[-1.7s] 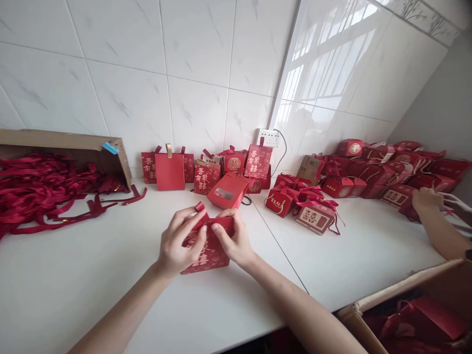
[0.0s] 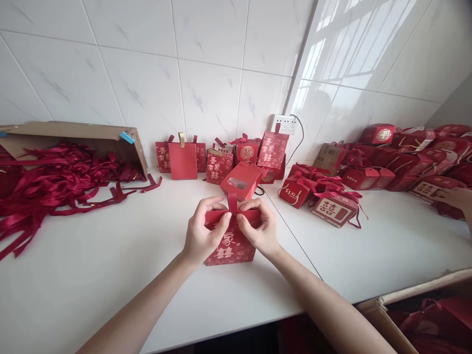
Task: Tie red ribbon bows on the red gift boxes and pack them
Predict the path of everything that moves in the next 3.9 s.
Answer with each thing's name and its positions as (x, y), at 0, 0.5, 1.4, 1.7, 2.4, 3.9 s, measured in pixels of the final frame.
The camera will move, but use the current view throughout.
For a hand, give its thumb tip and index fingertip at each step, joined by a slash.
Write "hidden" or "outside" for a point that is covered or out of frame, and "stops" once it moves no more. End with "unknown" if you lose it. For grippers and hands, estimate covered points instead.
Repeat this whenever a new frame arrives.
left hand: (228, 213)/(223, 200) (231, 214)/(225, 206) (233, 215)/(230, 216) (232, 215)/(231, 221) (236, 219)/(235, 219) (229, 212)/(227, 215)

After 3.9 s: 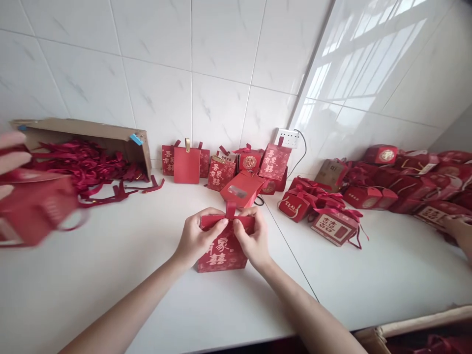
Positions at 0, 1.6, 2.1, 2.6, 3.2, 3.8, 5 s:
red patterned gift box with ribbon tab: (223, 245) (225, 245) (225, 247) (227, 244) (223, 246) (224, 244) (254, 226)
left hand: (227, 219)/(225, 223) (226, 220)/(226, 222) (225, 220)/(226, 220) (225, 216)/(225, 211) (225, 218)/(226, 218) (226, 218)/(225, 219) (240, 254)/(229, 215)

